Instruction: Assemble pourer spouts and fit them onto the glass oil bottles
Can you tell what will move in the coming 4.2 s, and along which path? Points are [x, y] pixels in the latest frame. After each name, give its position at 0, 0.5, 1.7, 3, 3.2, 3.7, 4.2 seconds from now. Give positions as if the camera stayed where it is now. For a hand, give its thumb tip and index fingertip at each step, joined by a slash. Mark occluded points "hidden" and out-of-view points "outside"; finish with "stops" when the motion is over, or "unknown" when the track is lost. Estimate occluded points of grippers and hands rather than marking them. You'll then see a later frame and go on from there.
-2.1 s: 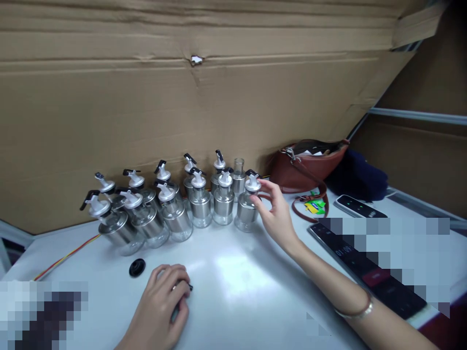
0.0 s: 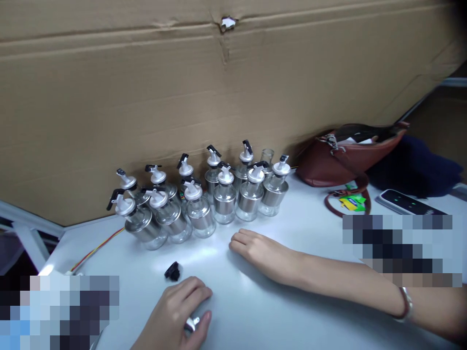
glass oil bottle with steel sleeve: [274, 194] [274, 194] [282, 225] [264, 328] [266, 328] [271, 324] [267, 314]
silver pourer spout: [281, 167] [281, 167] [299, 198] [282, 324] [287, 326] [305, 336] [297, 316]
silver pourer spout: [191, 324] [190, 335] stops
black spout lever: [285, 158] [285, 158] [305, 190] [286, 316] [292, 319] [312, 316] [301, 285]
black rubber stopper: [173, 272] [174, 271] [180, 254] stops
left hand: [203, 307]/[212, 299] [180, 289]/[186, 279] [187, 287]/[195, 282] [271, 339]/[267, 316] [273, 347]/[265, 307] outside/[266, 307] outside/[270, 337]
right hand: [243, 248]/[239, 259] [255, 264]/[243, 267] [296, 205]/[285, 199] outside/[265, 339] outside/[272, 338] [292, 306]/[272, 324] [270, 269]/[265, 309]

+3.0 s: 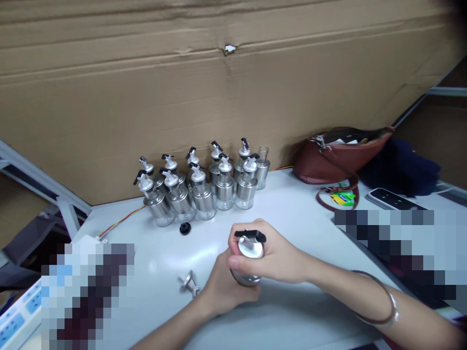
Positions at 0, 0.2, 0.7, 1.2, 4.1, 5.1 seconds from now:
glass oil bottle with steel sleeve: [246, 273] [247, 271] [251, 269] [252, 272] [266, 183] [266, 183]
silver pourer spout: [250, 246] [251, 240] [260, 245] [255, 233] [246, 233] [243, 245]
black spout lever: [250, 234] [250, 228] [261, 226] [255, 210] [240, 223] [246, 233]
black rubber stopper: hidden hidden hidden [257, 246] hidden [242, 254]
left hand: [253, 287]/[251, 270] [254, 292]/[250, 264] [262, 294]/[251, 266] [267, 296]/[252, 285] [209, 283]/[213, 274] [243, 258]/[240, 249]
right hand: [224, 265]/[241, 261] [240, 266]/[244, 258] [254, 228]/[246, 251] [242, 207]/[241, 241] [244, 244]/[242, 233] [246, 245]/[240, 232]

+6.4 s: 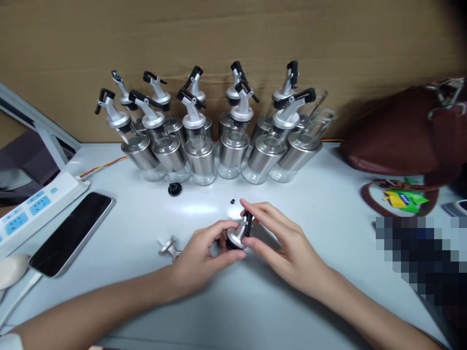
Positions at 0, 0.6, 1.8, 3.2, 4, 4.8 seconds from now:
silver pourer spout: [237, 234] [229, 230] [222, 223] [223, 225] [223, 226] [244, 255]
black spout lever: [248, 223] [255, 204] [264, 194] [243, 198] [246, 191] [248, 195]
black rubber stopper: [232, 243] hidden hidden hidden hidden [240, 269]
tiny black spout tip: hidden [229, 209] [223, 203] [225, 204] [229, 207] [255, 232]
left hand: [243, 251]/[241, 231] [236, 244]/[233, 230] [230, 232]/[228, 225] [231, 234]/[229, 227] [227, 235]/[230, 228] [248, 271]/[255, 261]
right hand: [246, 234]/[235, 201] [259, 218]/[249, 224] [245, 226]/[234, 209] [261, 217]/[244, 207] [255, 219]/[245, 202] [260, 233]/[247, 239]

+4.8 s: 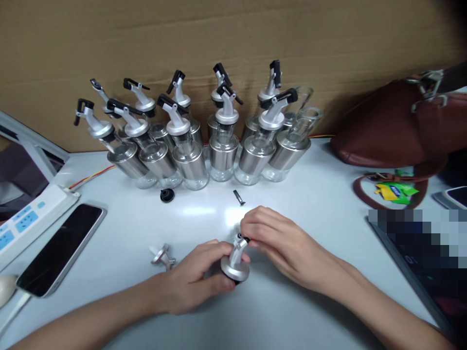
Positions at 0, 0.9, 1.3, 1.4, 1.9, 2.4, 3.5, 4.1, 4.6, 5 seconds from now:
silver pourer spout: [236, 262] [222, 232] [224, 235] [224, 234] [225, 236] [229, 248] hidden [263, 211] [208, 245] [190, 227]
black rubber stopper: [232, 277] [222, 244] [224, 247] [224, 247] [225, 249] [219, 257] [164, 219] [179, 201] stops
tiny black spout tip: [241, 235] [241, 235] [241, 235] [241, 235] [245, 228] stops
tiny black spout tip: [245, 238] [247, 234] [247, 233] [247, 233] [250, 229] stops
left hand: [238, 281]/[249, 267] [223, 242]/[233, 233] [227, 245]/[235, 236] [226, 243]/[233, 239] [227, 245]/[232, 245] [231, 260]/[236, 252] [167, 220]/[178, 236] [176, 203]/[174, 199] [178, 226]/[184, 224] [201, 273]/[201, 241]
right hand: [250, 239]/[239, 244] [257, 214]/[253, 219] [252, 235]/[242, 238] [247, 240]/[240, 236] [249, 228]/[241, 232] [243, 244]/[236, 230] unknown

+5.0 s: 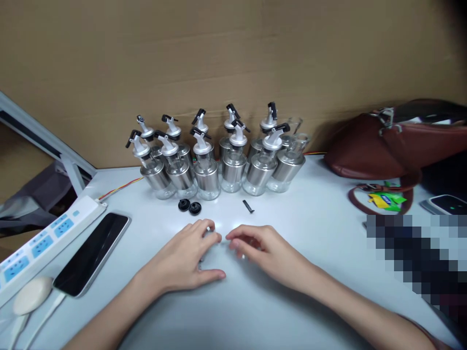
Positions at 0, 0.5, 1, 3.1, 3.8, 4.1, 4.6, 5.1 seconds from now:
glass oil bottle with steel sleeve: [260, 171] [260, 171] [259, 174] [239, 284] [244, 290] [268, 224] [264, 172] [263, 172]
silver pourer spout: [273, 140] [273, 140] [274, 139] [241, 205] [272, 234] [350, 184] [293, 166] [305, 164]
black spout lever: [281, 128] [281, 128] [280, 128] [236, 196] [258, 228] [347, 167] [289, 159] [301, 154]
left hand: [221, 273]/[218, 245] [225, 264]/[223, 253] [259, 331]/[262, 305] outside/[261, 304] unknown
right hand: [232, 241]/[224, 245] [274, 194]/[274, 181] [261, 142]/[268, 131] [244, 189]/[220, 222] [258, 268]/[260, 259] [293, 193]/[306, 195] [273, 162]/[274, 162] [279, 160]/[286, 157]

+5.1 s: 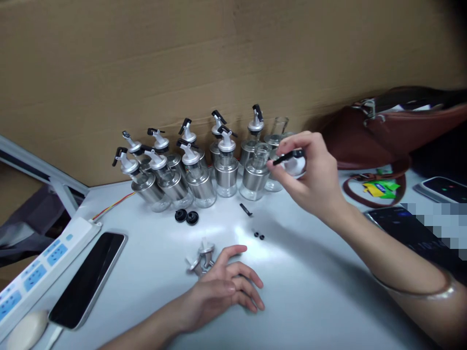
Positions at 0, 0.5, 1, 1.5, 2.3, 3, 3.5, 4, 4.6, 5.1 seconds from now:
silver pourer spout: [294, 164] [236, 266] [239, 278] [250, 297] [242, 279] [242, 275] stops
black spout lever: [288, 156] [267, 214] [248, 268] [252, 278] [267, 215] [262, 210] [251, 206] [249, 206] [248, 205] [253, 208]
left hand: [238, 289]/[249, 253] [252, 293]/[251, 265] [250, 291]/[245, 293] [265, 310]/[252, 310] [252, 300]/[253, 284] [249, 291]/[249, 277] stops
right hand: [268, 164]/[273, 160] [230, 278]/[229, 267] [236, 280]/[245, 268] [242, 284]/[254, 281] [262, 214]/[278, 227] [266, 211]/[258, 205] [260, 221]/[250, 211] [258, 222]/[248, 216] [254, 225]/[245, 214] [257, 222]/[251, 217]

